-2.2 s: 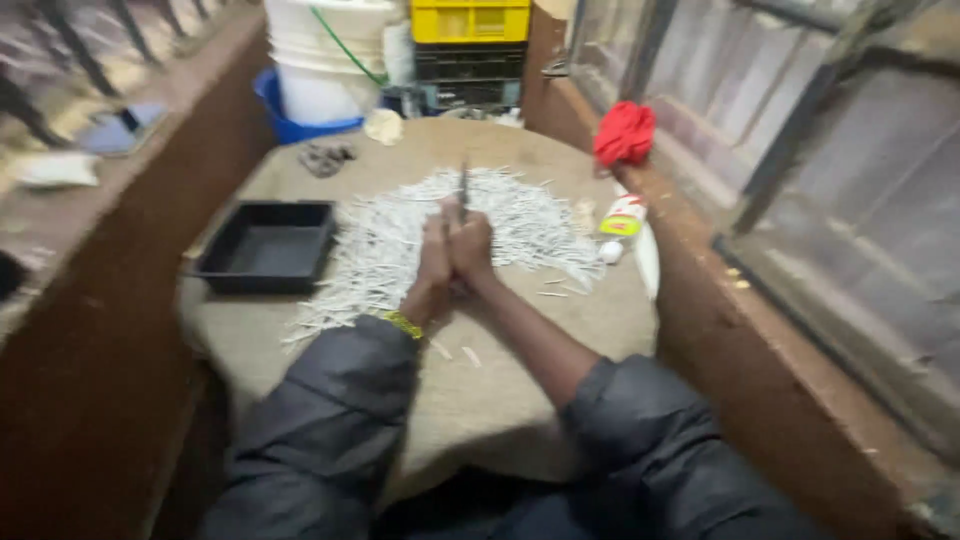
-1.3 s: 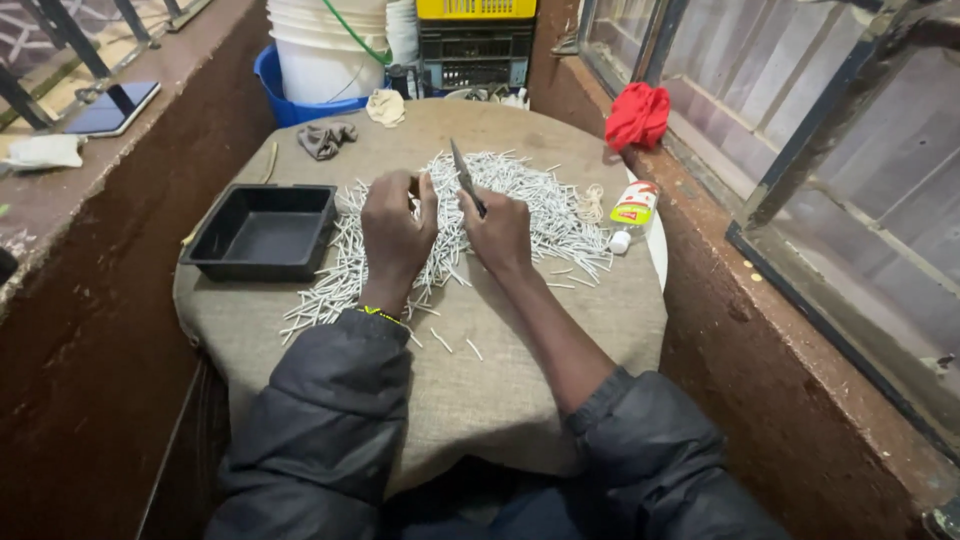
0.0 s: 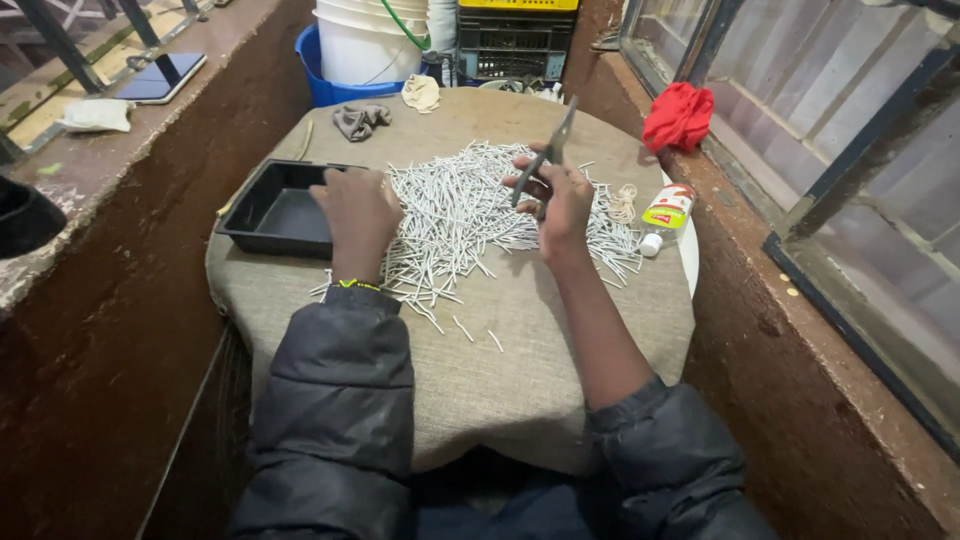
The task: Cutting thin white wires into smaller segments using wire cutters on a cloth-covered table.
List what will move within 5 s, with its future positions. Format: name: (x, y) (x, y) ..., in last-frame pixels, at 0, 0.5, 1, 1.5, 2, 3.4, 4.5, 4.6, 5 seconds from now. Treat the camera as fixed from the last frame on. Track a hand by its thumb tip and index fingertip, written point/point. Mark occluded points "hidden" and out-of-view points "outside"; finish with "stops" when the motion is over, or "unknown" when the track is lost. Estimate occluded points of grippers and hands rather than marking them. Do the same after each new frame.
dark needle-nose cutting pliers: (550, 153) (522, 167) (490, 188) (483, 191) (489, 193) (511, 180) (519, 177) (519, 185) (520, 163)
long thin white wire: hidden hidden (465, 130) (432, 141) (462, 174) hidden hidden hidden hidden
left hand: (382, 189)/(382, 190) (443, 169)/(444, 169) (467, 115)/(455, 114) (432, 138)/(417, 138) (473, 175)/(462, 169) (477, 175)/(493, 221) (490, 211)/(502, 225) (493, 212)/(504, 226) (487, 208)/(492, 220)
right hand: (542, 168)/(531, 148) (514, 188)/(504, 170) (477, 202)/(480, 189) (479, 209)/(484, 178) (491, 204)/(505, 164) (466, 191)/(468, 193) (480, 170)/(469, 203) (474, 176)/(465, 210) (499, 154)/(463, 171)

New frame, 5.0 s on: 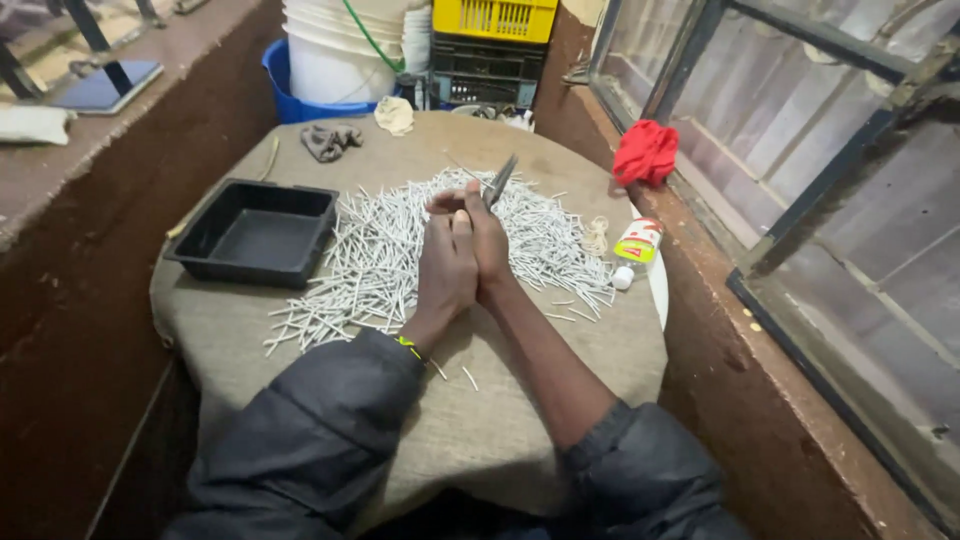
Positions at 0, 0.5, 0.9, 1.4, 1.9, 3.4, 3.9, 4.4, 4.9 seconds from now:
dark needle-nose cutting pliers: (492, 192) (501, 212) (501, 222) (503, 219) (497, 230) (409, 252) (428, 230) (473, 199) (502, 206)
left hand: (457, 236)/(462, 248) (446, 214)/(442, 227) (454, 218)/(444, 230) (457, 214)/(435, 226) (453, 229)/(442, 236) (342, 204)/(338, 213) (409, 230)/(410, 233) (390, 243)/(395, 227) (391, 223)/(388, 225)
right hand: (471, 183)/(433, 198) (470, 180)/(427, 195) (472, 193)/(456, 221) (487, 184)/(455, 211) (448, 209)/(435, 236) (403, 265)/(407, 257) (431, 233)/(420, 238) (487, 188)/(464, 212) (523, 187)/(498, 214)

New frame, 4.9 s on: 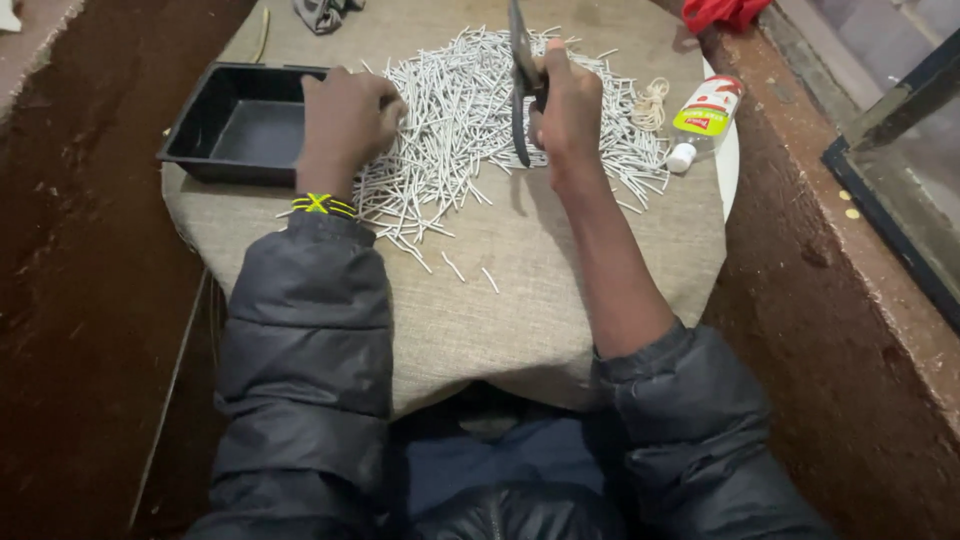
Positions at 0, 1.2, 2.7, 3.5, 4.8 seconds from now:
dark needle-nose cutting pliers: (525, 69) (508, 81) (539, 57) (552, 53) (495, 100)
long thin white wire: hidden hidden (399, 50) (430, 41) (449, 14)
left hand: (400, 106)/(397, 109) (471, 104)/(421, 88) (433, 56)/(410, 44) (412, 48)/(401, 46) (416, 9)/(413, 13)
right hand: (553, 39)/(520, 82) (528, 56)/(511, 95) (523, 81)/(522, 57) (533, 62)/(526, 88) (472, 123)/(494, 126)

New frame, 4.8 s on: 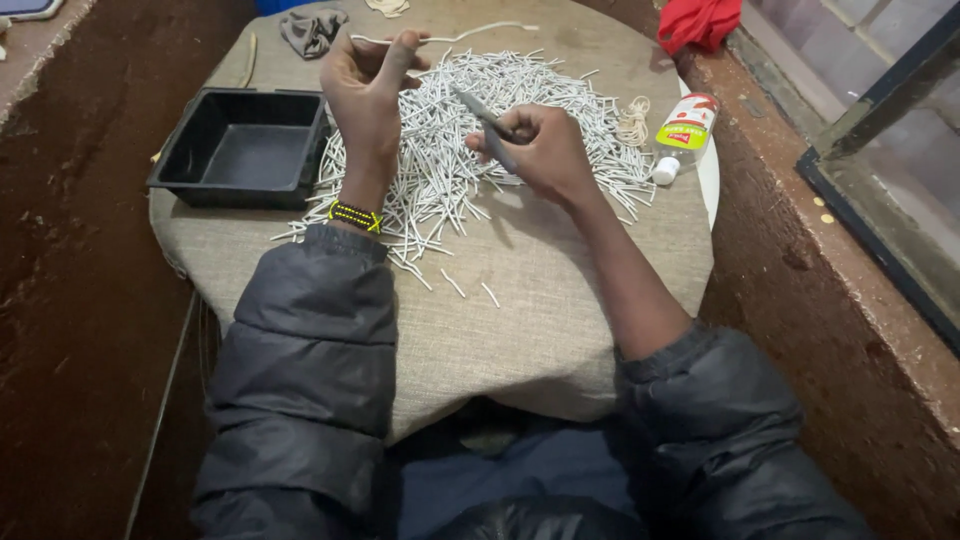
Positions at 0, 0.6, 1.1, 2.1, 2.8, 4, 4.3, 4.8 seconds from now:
dark needle-nose cutting pliers: (489, 120) (525, 85) (495, 103) (516, 111) (531, 99) (506, 103) (504, 92) (503, 94)
long thin white wire: (444, 39) (431, 35) (389, 23) (471, 79) (429, 50) (482, 99) (481, 90) (475, 89)
left hand: (413, 35)/(409, 38) (400, 27)/(386, 34) (371, 20)/(354, 25) (473, 81)/(445, 91) (394, 40)/(379, 46) (488, 102)/(474, 100) (478, 93)/(461, 91) (466, 90)/(449, 93)
right hand: (467, 142)/(488, 145) (538, 76)/(502, 113) (494, 110)/(484, 146) (497, 149)/(505, 152) (533, 110)/(536, 130) (465, 161)/(480, 121) (498, 125)/(476, 99) (508, 130)/(468, 98)

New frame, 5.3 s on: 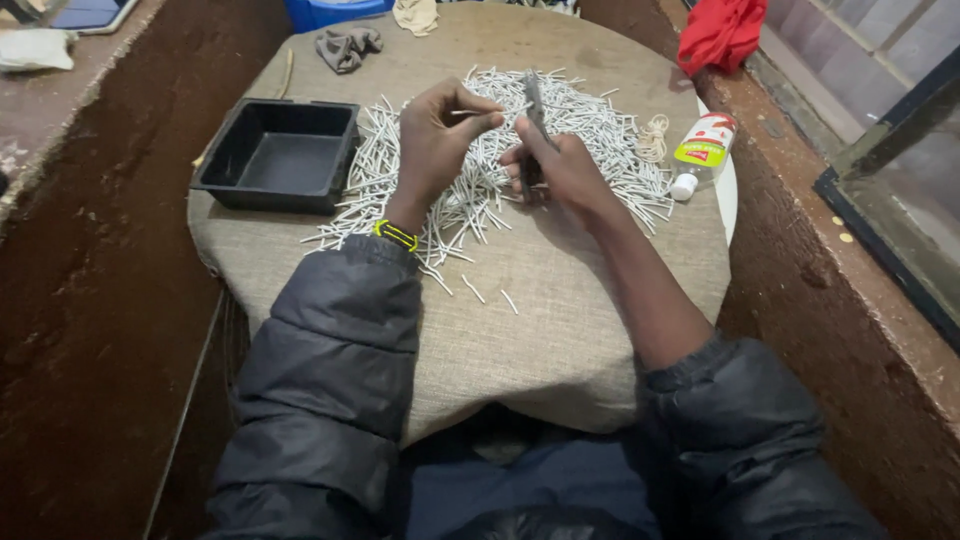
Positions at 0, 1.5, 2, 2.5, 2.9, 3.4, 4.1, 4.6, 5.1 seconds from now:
dark needle-nose cutting pliers: (534, 116) (530, 103) (522, 101) (523, 113) (535, 105) (509, 119) (513, 114) (493, 124) (446, 181)
long thin white wire: (506, 112) (548, 82) (537, 79) (528, 55) (526, 58) (490, 77) (501, 82) (463, 77) hidden
left hand: (504, 117)/(492, 110) (491, 104)/(490, 119) (483, 109)/(494, 118) (470, 94)/(478, 101) (483, 91)/(460, 112) (470, 92)/(475, 117) (473, 108)/(453, 140) (442, 84)/(447, 131) (384, 116)/(391, 107)
right hand: (515, 119)/(502, 164) (494, 125)/(507, 158) (515, 124)/(517, 148) (511, 123)/(485, 127) (524, 117)/(524, 146) (504, 132)/(505, 165) (534, 150)/(539, 139) (495, 149)/(486, 175) (442, 197)/(461, 218)

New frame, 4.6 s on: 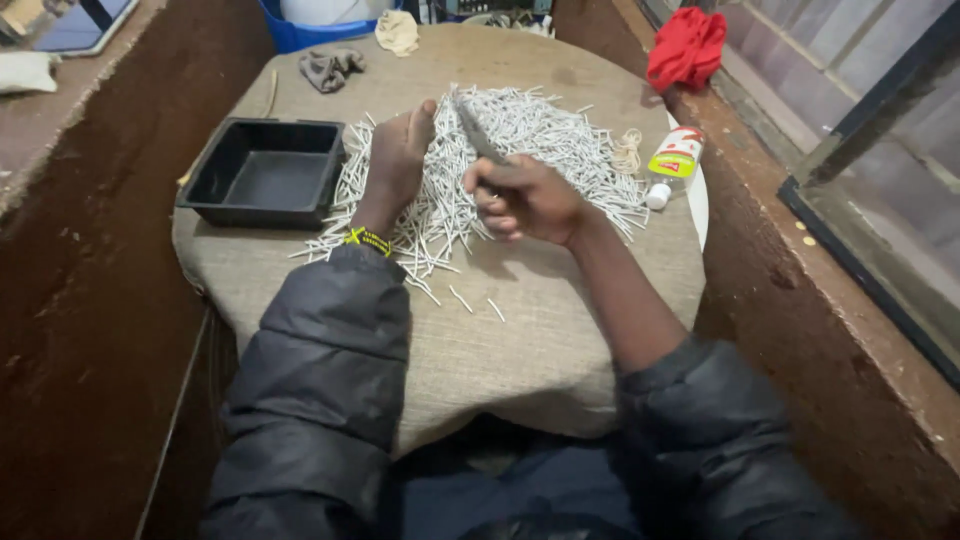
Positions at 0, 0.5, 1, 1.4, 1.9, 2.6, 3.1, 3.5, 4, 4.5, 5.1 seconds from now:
dark needle-nose cutting pliers: (477, 139) (433, 194) (456, 174) (490, 148) (495, 147) (511, 133) (504, 137) (497, 125) (484, 131) (503, 134) (492, 144)
long thin white wire: hidden hidden hidden hidden (439, 79) (462, 93) (480, 107) (477, 106) hidden hidden hidden
left hand: (427, 103)/(433, 147) (370, 133)/(377, 124) (416, 157)/(428, 150) (412, 151)/(425, 151) (396, 80)/(411, 80) (450, 99)/(440, 105) (456, 111)/(460, 147) (461, 109)/(461, 134) (451, 133)/(439, 169) (474, 131)/(463, 154) (472, 123)/(464, 159)
right hand: (480, 164)/(472, 189) (430, 210)/(448, 231) (459, 185)/(456, 203) (480, 161)/(466, 175) (489, 163)/(471, 166) (505, 148)/(495, 147) (492, 140)/(489, 168) (496, 123)/(486, 164) (478, 149)/(491, 129) (498, 140)/(496, 162) (485, 157)/(481, 178)

